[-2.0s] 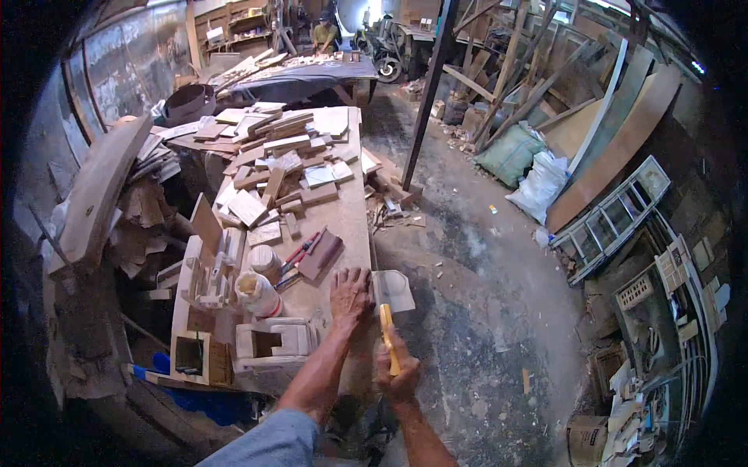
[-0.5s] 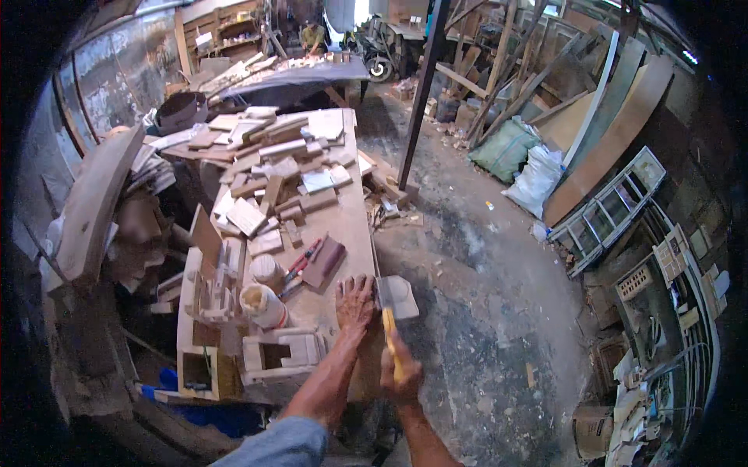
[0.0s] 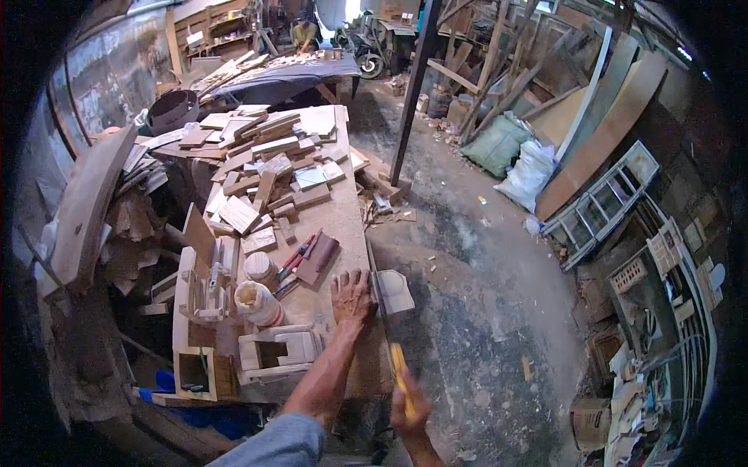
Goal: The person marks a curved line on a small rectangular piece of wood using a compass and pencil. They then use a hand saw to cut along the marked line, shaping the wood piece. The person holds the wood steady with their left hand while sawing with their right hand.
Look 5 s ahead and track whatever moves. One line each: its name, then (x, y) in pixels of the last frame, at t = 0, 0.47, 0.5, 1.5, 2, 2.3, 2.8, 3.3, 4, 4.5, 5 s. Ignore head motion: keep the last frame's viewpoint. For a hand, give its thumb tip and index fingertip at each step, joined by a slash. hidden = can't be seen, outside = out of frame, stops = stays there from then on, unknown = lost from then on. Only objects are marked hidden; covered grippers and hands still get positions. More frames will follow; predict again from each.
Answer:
yellow-handled hand saw: (392, 342) (393, 357) (396, 358) (387, 299) (389, 319) (386, 302) (388, 318) (395, 355) (397, 328) (392, 292) (385, 276)
small wood piece marked with a curve: (388, 292) (390, 291) (392, 292) (393, 288) (390, 289) (390, 284) (390, 289) (391, 291) (392, 290) (402, 287) (401, 284)
right hand: (397, 390)/(402, 370) (398, 398)/(405, 379) (400, 403)/(408, 384) (393, 343)/(397, 324) (396, 372)/(402, 351) (389, 352)/(397, 333) (392, 368)/(398, 351) (401, 404)/(407, 385) (401, 375)/(415, 352) (400, 327)/(407, 311) (390, 312)/(395, 296)

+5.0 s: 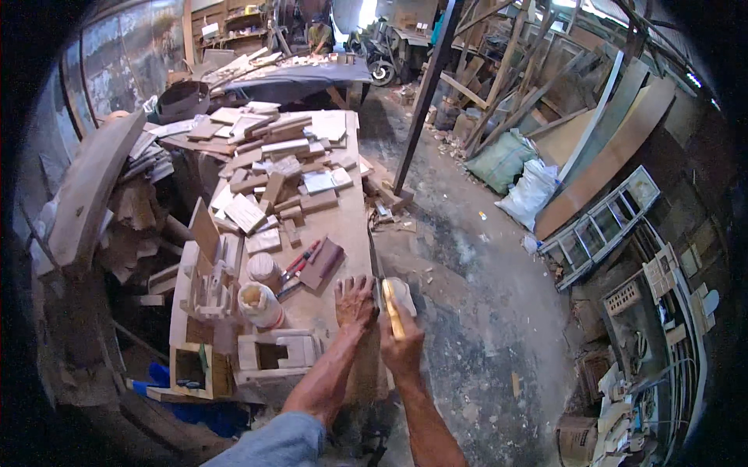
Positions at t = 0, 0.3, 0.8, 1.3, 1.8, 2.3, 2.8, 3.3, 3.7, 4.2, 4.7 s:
yellow-handled hand saw: (386, 286) (393, 300) (384, 277) (390, 294) (390, 305) (395, 309) (394, 309) (388, 285) (390, 301) (387, 299) (384, 295)
right hand: (388, 322)/(394, 306) (399, 337)/(406, 321) (382, 307)/(390, 293) (393, 325)/(399, 314) (390, 335)/(399, 321) (398, 337)/(405, 321) (395, 344)/(403, 328) (390, 318)/(397, 304) (390, 331)/(400, 317) (388, 332)/(399, 314) (387, 331)/(393, 314)

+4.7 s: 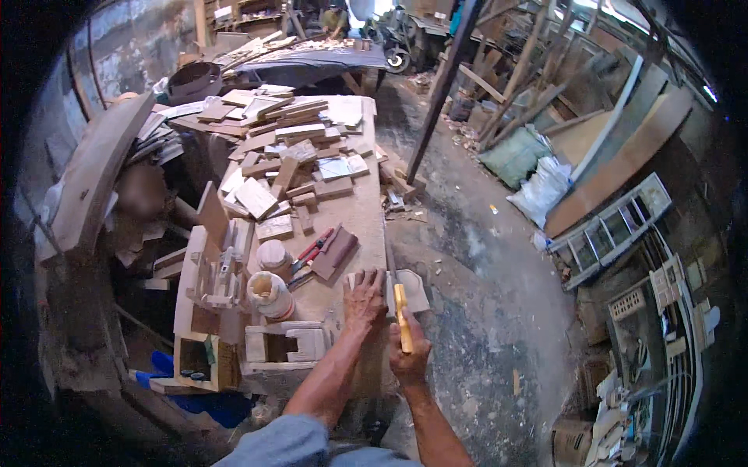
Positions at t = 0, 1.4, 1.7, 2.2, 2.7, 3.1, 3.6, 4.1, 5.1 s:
yellow-handled hand saw: (397, 290) (428, 390) (409, 292) (398, 291) (404, 372) (414, 429) (462, 368) (453, 368) (409, 350)
small wood piece marked with a curve: (402, 290) (396, 290) (395, 290) (402, 290) (396, 294) (396, 292) (403, 335) (407, 358) (412, 345)
left hand: (380, 292)/(380, 270) (376, 288)/(380, 268) (381, 294)/(379, 273) (381, 292)/(380, 269) (377, 293)/(377, 270) (375, 290)/(375, 269) (381, 334)/(379, 313) (384, 364)/(384, 340) (387, 352)/(387, 326)
right hand: (399, 327)/(406, 309) (427, 444)/(441, 423) (416, 334)/(424, 312) (400, 329)/(406, 311) (411, 424)/(416, 404) outside/(434, 452) (467, 433)/(476, 408) (463, 422)/(466, 400) (414, 396)/(423, 373)

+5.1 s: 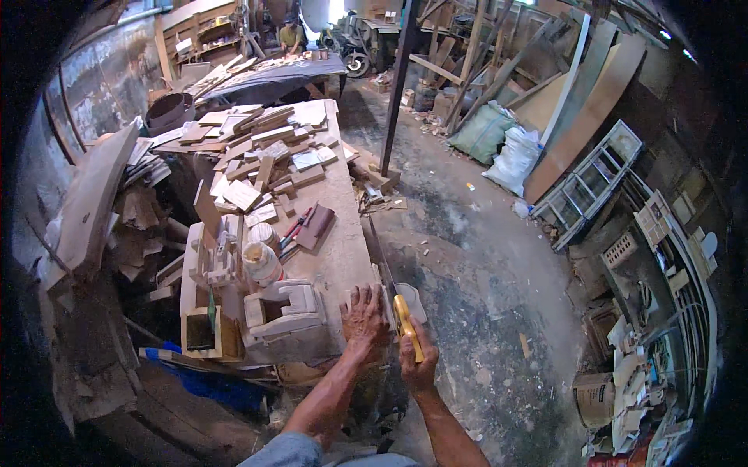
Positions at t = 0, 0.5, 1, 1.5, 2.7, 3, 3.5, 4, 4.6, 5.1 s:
yellow-handled hand saw: (394, 294) (399, 298) (397, 303) (419, 403) (393, 291) (405, 343) (433, 420) (398, 296) (398, 306) (423, 420)
right hand: (407, 337)/(413, 317) (412, 342)/(416, 321) (404, 343)/(410, 320) (431, 460)/(437, 439) (403, 328)/(405, 312) (416, 395)/(421, 374) (449, 462)/(457, 440) (413, 338)/(417, 319) (408, 342)/(411, 323) outside/(446, 450)

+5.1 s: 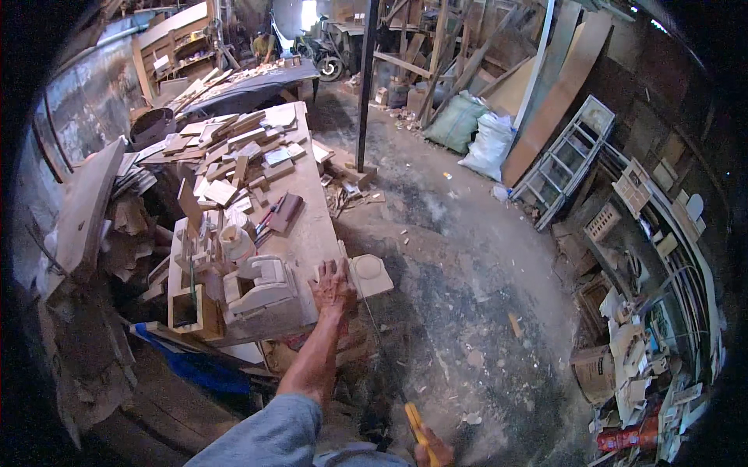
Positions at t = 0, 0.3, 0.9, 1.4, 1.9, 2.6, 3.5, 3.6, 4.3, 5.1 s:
yellow-handled hand saw: (400, 389) (419, 357) (359, 265) (380, 340) (432, 380) (357, 261) (405, 393) (420, 400) (352, 255) (389, 369)
right hand: (420, 442)/(427, 420) (436, 408)/(445, 383) (371, 298)/(376, 282) (396, 392)/(401, 371) (443, 427)/(453, 405) (373, 291)/(376, 278) (431, 442)/(438, 421) (447, 438)/(455, 417) (366, 287)/(372, 271) (408, 424)/(416, 402)

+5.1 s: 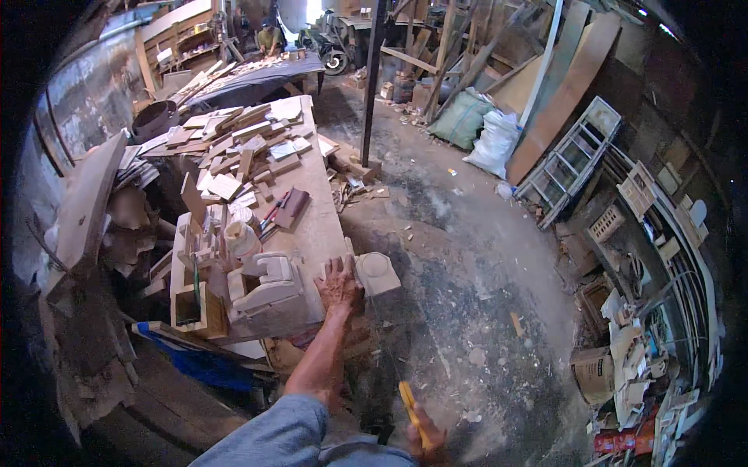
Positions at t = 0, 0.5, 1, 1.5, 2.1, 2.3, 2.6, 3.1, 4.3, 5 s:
yellow-handled hand saw: (395, 368) (391, 286) (363, 251) (380, 313) (417, 393) (429, 385) (442, 375) (448, 344) (377, 294) (378, 295)
right hand: (413, 424)/(422, 402) (412, 338)/(415, 318) (375, 279)/(378, 264) (394, 362)/(402, 341) (437, 415)/(443, 394) (446, 413)/(453, 392) (459, 408)/(468, 387) (464, 384)/(473, 362) (398, 346)/(407, 319) (397, 346)/(407, 319)

